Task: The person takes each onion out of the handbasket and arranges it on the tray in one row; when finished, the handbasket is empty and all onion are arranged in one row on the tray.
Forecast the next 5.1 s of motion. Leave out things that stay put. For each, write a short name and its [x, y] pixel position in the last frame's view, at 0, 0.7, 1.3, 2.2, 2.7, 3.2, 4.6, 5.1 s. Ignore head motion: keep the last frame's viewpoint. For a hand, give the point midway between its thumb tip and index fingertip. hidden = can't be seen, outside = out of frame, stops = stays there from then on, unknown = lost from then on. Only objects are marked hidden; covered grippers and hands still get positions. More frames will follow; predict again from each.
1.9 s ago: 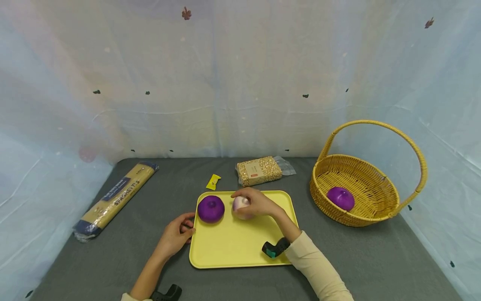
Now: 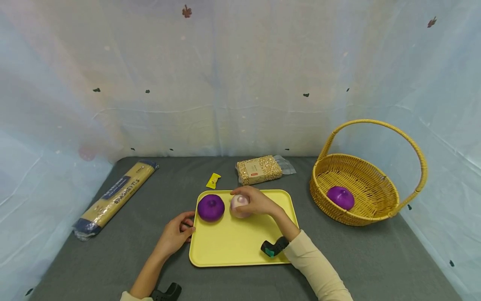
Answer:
right hand: [231, 203] [236, 194] [260, 176] [294, 166] [310, 164] [323, 165] [337, 176] [337, 181]

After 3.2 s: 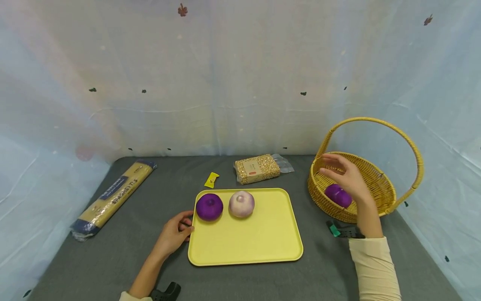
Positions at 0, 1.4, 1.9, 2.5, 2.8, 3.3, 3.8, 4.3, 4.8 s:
purple onion: [338, 196] [338, 196] [338, 196] [338, 196] [338, 196] [337, 195] [337, 195] [338, 189] [334, 181]
right hand: [321, 164] [335, 174] [334, 179] [331, 184] [328, 187] [327, 190] [327, 189] [329, 181] [324, 173]

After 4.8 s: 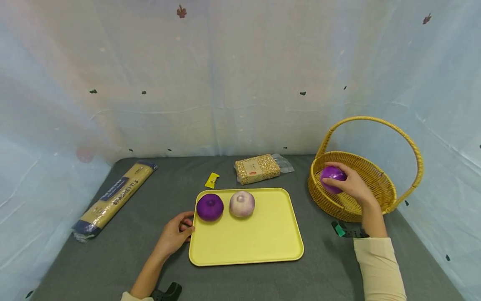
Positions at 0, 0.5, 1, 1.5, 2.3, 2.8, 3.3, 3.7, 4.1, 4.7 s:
purple onion: [334, 180] [320, 175] [305, 176] [294, 181] [280, 193] [277, 197] stops
right hand: [324, 172] [310, 168] [295, 170] [283, 177] [268, 190] [264, 195] stops

